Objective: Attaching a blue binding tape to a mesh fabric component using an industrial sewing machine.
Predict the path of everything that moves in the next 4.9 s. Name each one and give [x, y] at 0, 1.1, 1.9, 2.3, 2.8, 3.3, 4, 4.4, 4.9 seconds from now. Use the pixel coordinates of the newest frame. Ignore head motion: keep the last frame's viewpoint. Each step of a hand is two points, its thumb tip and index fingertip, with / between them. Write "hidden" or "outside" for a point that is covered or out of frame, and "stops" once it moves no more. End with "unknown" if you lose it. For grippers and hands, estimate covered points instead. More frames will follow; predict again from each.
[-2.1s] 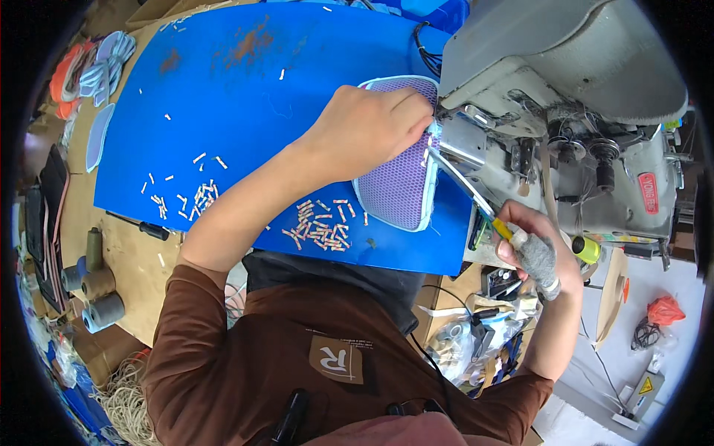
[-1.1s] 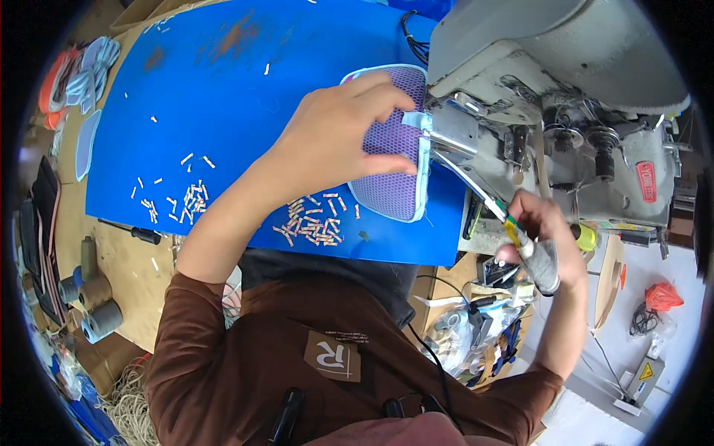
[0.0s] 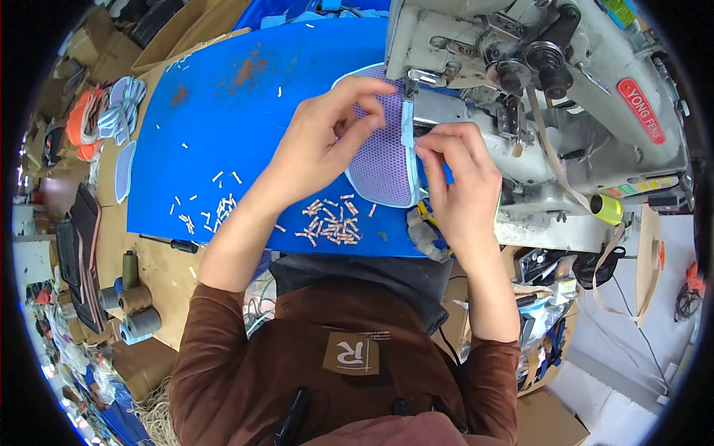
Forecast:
left hand: [382, 120]/[390, 107] [393, 127]/[395, 121] [403, 132]/[401, 127] [400, 127]/[384, 108] [402, 129]/[398, 129] [406, 128]/[402, 140] [396, 135]/[393, 135] [402, 128]/[400, 136] [405, 132]/[398, 140]
right hand: [423, 152]/[426, 138] [435, 160]/[424, 144] [417, 151]/[420, 137] [413, 139]/[408, 151] [412, 140]/[408, 152] [414, 135]/[408, 151] [413, 139]/[408, 153] [412, 138]/[406, 150] [411, 137]/[404, 147]

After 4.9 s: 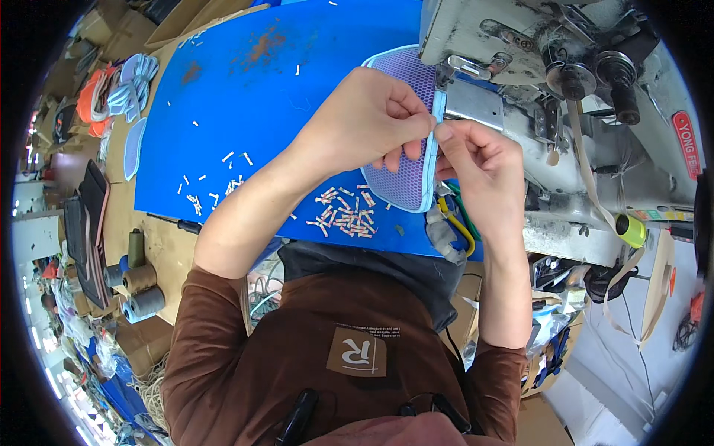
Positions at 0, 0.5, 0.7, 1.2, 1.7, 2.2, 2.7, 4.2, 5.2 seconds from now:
purple mesh piece with light blue binding: [404, 129] [402, 131] [396, 130] [401, 122] [399, 108] [394, 87] [411, 89] [396, 1] [337, 86]
scissors with yellow and green handles: [445, 209] [445, 209] [445, 209] [445, 209] [445, 209] [445, 209] [445, 209] [445, 209] [425, 191]
left hand: [433, 124]/[425, 132] [407, 140]/[427, 131] [405, 144]/[426, 133] [403, 134]/[434, 114] [405, 130]/[437, 109] [415, 150]/[431, 117] [420, 147]/[422, 111] [368, 5]/outside [326, 109]/[335, 73]
right hand: [439, 130]/[430, 141] [434, 138]/[431, 145] [423, 151]/[425, 139] [433, 138]/[428, 128] [435, 131]/[430, 127] [442, 128]/[433, 137] [473, 221]/[479, 212] [478, 443]/[467, 381] [441, 222]/[457, 189]

